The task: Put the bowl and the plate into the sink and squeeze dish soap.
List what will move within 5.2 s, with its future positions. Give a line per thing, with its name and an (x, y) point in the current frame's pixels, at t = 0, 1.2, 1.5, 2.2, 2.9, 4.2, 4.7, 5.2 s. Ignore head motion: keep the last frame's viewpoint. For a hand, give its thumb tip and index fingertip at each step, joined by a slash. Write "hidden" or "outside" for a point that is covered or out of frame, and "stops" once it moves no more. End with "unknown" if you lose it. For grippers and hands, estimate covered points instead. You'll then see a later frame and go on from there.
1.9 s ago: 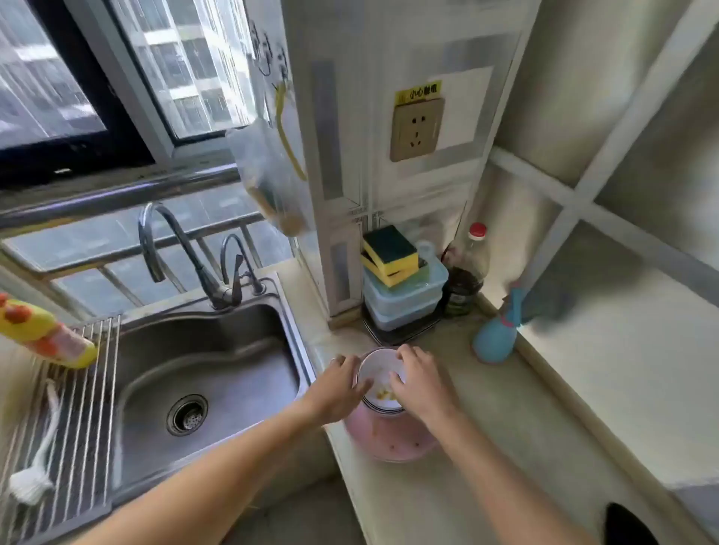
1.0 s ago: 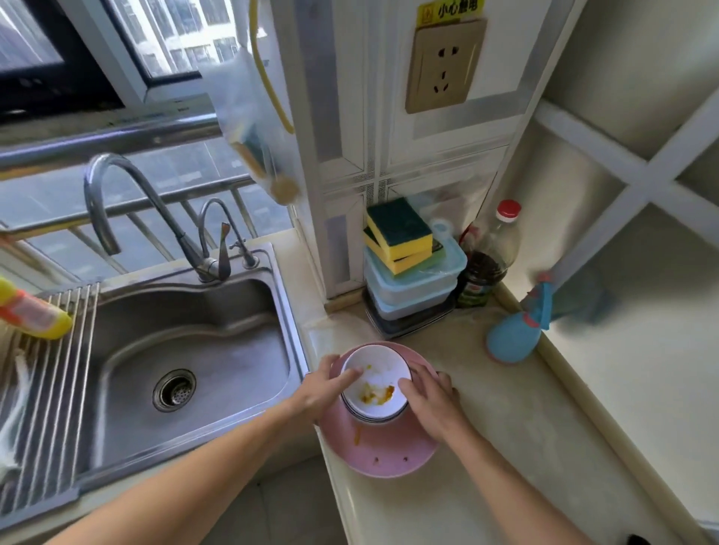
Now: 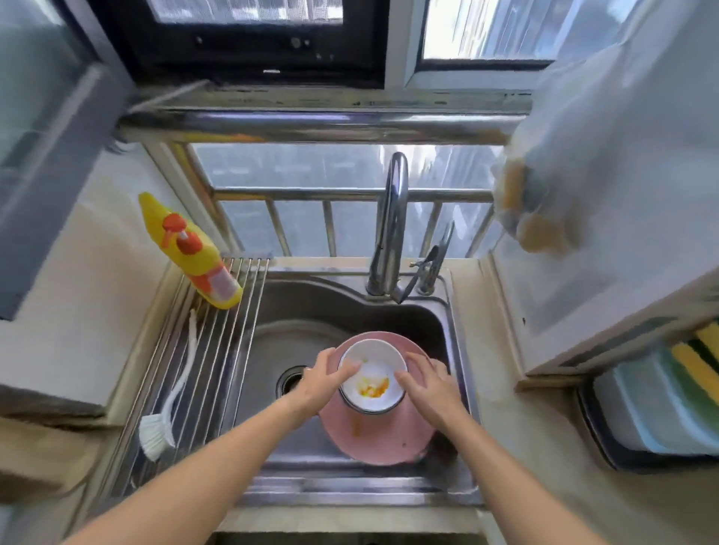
small white bowl: (373, 374) (360, 381) stops
yellow dish soap bottle: (193, 254) (193, 254) (193, 254) (213, 287) (321, 301) (317, 329) (321, 329) (323, 328)
left hand: (359, 359)/(338, 350) (319, 368)/(315, 363) (200, 287)/(177, 280) (161, 264)/(172, 239) (286, 277)/(304, 258) (323, 309)/(307, 322) (327, 295)/(311, 323) (329, 305)/(309, 322)
right hand: (397, 372)/(404, 354) (396, 377)/(401, 374) (382, 340)/(379, 343) (302, 330)/(294, 329) (351, 331)/(352, 319) (384, 363)/(382, 362) (388, 362)/(381, 363) (382, 361)/(376, 358)

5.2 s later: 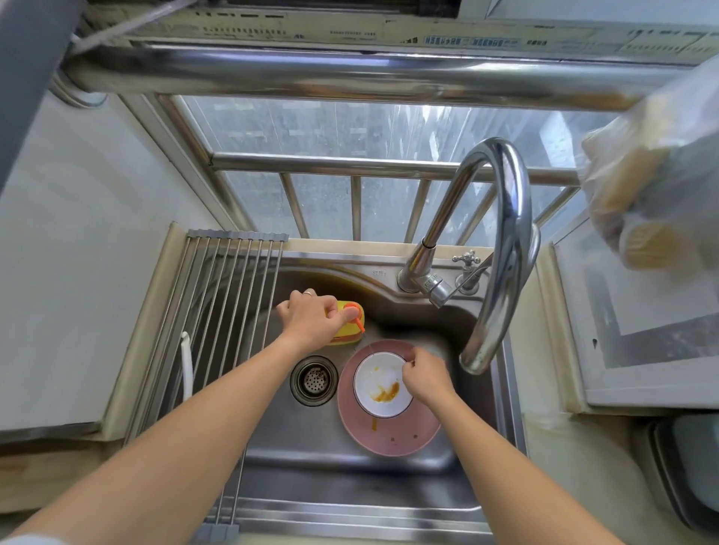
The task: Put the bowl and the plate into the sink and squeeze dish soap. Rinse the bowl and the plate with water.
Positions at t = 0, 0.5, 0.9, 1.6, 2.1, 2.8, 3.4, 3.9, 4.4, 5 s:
yellow dish soap bottle: (344, 323) (350, 320) (314, 295) (198, 260) stops
chrome faucet handle: (467, 279) (467, 279) (467, 279) (467, 279) (467, 279) (468, 271) (479, 288) (485, 286) (486, 281) (479, 258)
left hand: (355, 306)/(330, 324) (335, 317)/(340, 310) (289, 297)/(292, 278) (162, 284)/(104, 209) (281, 342)/(286, 315) (364, 349)/(372, 355) (353, 362)/(361, 366) (355, 359)/(364, 363) (361, 368)/(366, 341) (350, 374)/(368, 352)
right hand: (412, 368)/(406, 364) (412, 369)/(412, 348) (307, 325)/(327, 271) (199, 279)/(227, 238) (438, 343)/(430, 345) (466, 266)/(453, 289) (473, 285)/(462, 303) (480, 284)/(473, 302) (479, 286)/(476, 302) (466, 267)/(463, 288)

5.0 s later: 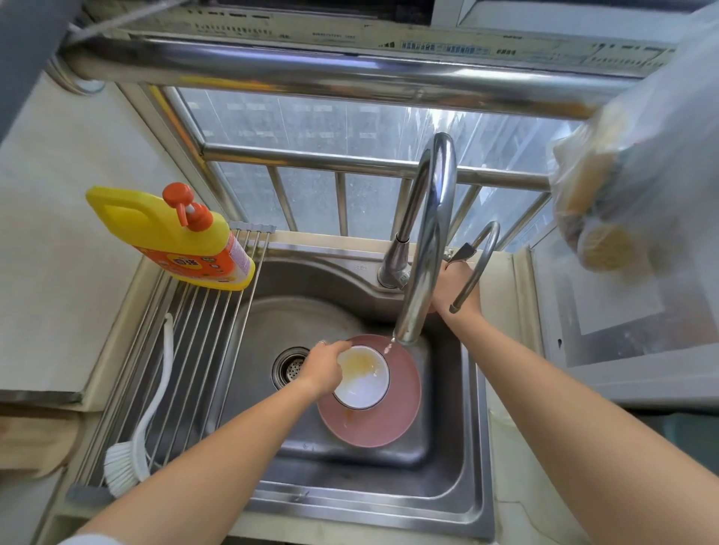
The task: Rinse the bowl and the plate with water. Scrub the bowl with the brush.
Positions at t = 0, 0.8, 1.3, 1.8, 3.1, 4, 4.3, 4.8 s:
pink plate: (370, 394) (368, 395) (366, 390) (352, 378) stops
small white bowl: (361, 376) (356, 379) (351, 375) (335, 367) (311, 375) (328, 371) (335, 368) (334, 367)
white dish brush: (147, 416) (147, 416) (147, 416) (147, 416) (147, 416) (363, 361) (361, 369) (347, 370)
chrome faucet handle: (456, 257) (437, 274) stops
left hand: (327, 364)/(348, 344) (321, 370)/(330, 360) (313, 372)/(323, 362) (303, 370)/(307, 359) (125, 366)/(128, 339) (300, 376)/(302, 366) (304, 373)/(301, 365) (302, 362)/(309, 354)
right hand: (440, 264)/(435, 283) (388, 386)/(391, 388) (404, 383)/(398, 374) (407, 369)/(392, 364) (194, 379)/(146, 361) (381, 381)/(387, 373) (383, 385)/(378, 376) (380, 387)/(370, 379)

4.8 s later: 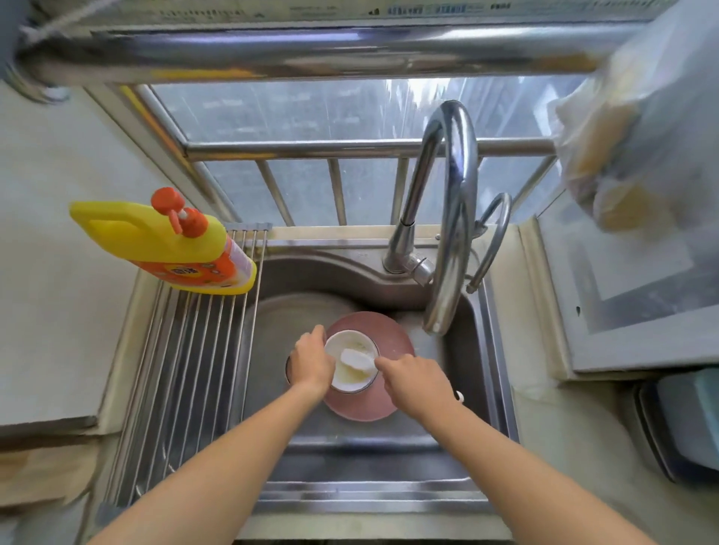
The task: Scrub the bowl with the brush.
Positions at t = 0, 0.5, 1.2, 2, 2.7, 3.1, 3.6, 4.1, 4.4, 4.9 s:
white dish brush: (364, 362) (364, 361) (355, 377) (371, 369) (366, 372) (359, 386) (360, 390) (366, 376) stops
left hand: (315, 359)/(322, 350) (321, 363)/(322, 354) (313, 363)/(324, 352) (316, 366)/(324, 355) (316, 359)/(331, 348) (318, 360)/(332, 351) (318, 360)/(331, 352) (317, 359)/(329, 354) (326, 370)/(332, 354) (320, 371)/(330, 353)
right hand: (399, 374)/(387, 368) (388, 369)/(384, 368) (374, 383)/(370, 381) (399, 383)/(393, 373) (391, 384)/(385, 382) (383, 394)/(374, 391) (379, 403)/(373, 401) (400, 390)/(388, 382) (397, 374)/(391, 376) (397, 377)/(387, 376)

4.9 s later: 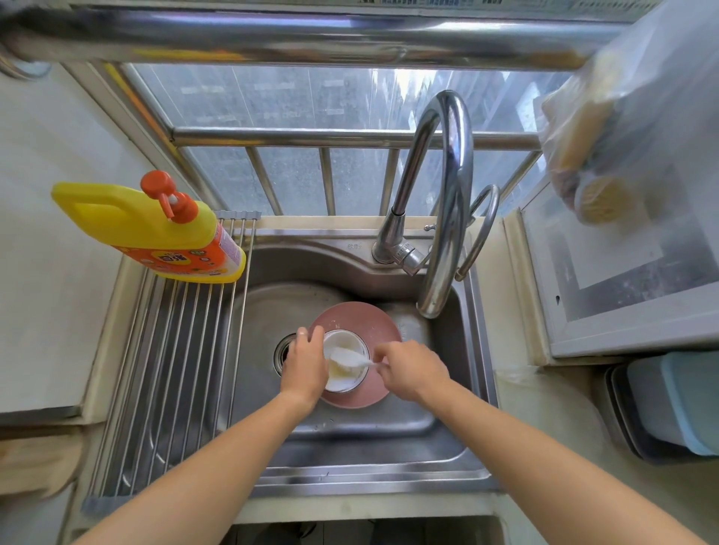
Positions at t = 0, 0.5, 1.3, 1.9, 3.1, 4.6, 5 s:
small white bowl: (343, 360) (343, 369) (348, 345) (348, 357) (345, 373) (349, 338) (347, 348)
white dish brush: (358, 360) (357, 365) (361, 361) (363, 368) (359, 374) (360, 351) (359, 363)
left hand: (309, 360)/(319, 342) (326, 344)/(339, 338) (327, 349)/(327, 337) (326, 345)/(332, 340) (324, 346)/(333, 347) (326, 345)/(316, 332) (319, 334)/(329, 327)
right hand: (386, 364)/(376, 363) (389, 366)/(379, 364) (383, 366)/(379, 364) (386, 373)/(384, 371) (398, 387)/(375, 372) (383, 357)/(378, 356) (382, 369)/(377, 372)

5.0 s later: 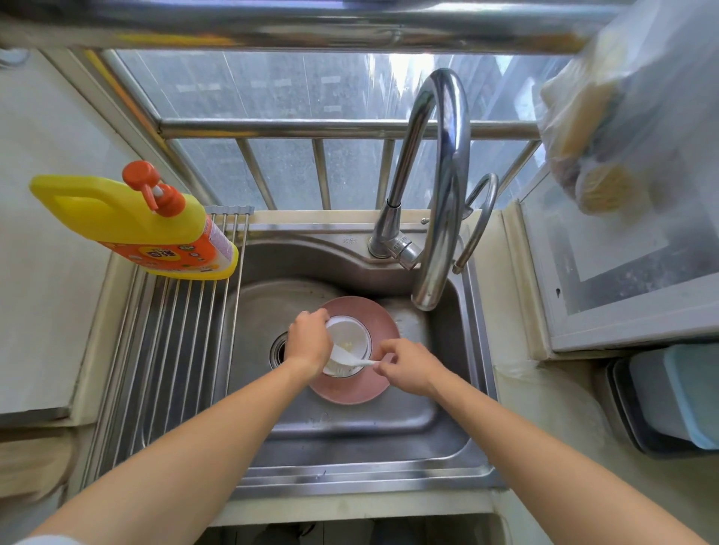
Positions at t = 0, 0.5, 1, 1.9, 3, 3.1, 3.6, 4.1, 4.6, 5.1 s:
small white bowl: (344, 345) (342, 350) (335, 354) (333, 362) (336, 360) (336, 359) (329, 360) (322, 359) stops
white dish brush: (355, 360) (349, 371) (345, 374) (346, 377) (360, 356) (361, 357) (367, 342) (352, 346) (342, 345) (349, 337)
left hand: (314, 331)/(325, 324) (313, 344)/(334, 321) (311, 338)/(317, 335) (301, 348)/(322, 345) (302, 378)/(315, 366) (287, 375)/(292, 378) (313, 367)/(308, 374) (310, 354)/(317, 357) (306, 350)/(316, 353) (306, 342)/(313, 347)
right hand: (379, 365)/(374, 368) (372, 384)/(361, 380) (368, 388)/(357, 383) (379, 393)/(365, 385) (392, 362)/(386, 366) (392, 364)/(386, 367) (402, 361)/(390, 361) (386, 365)/(378, 366) (380, 363)/(373, 365) (380, 356)/(372, 360)

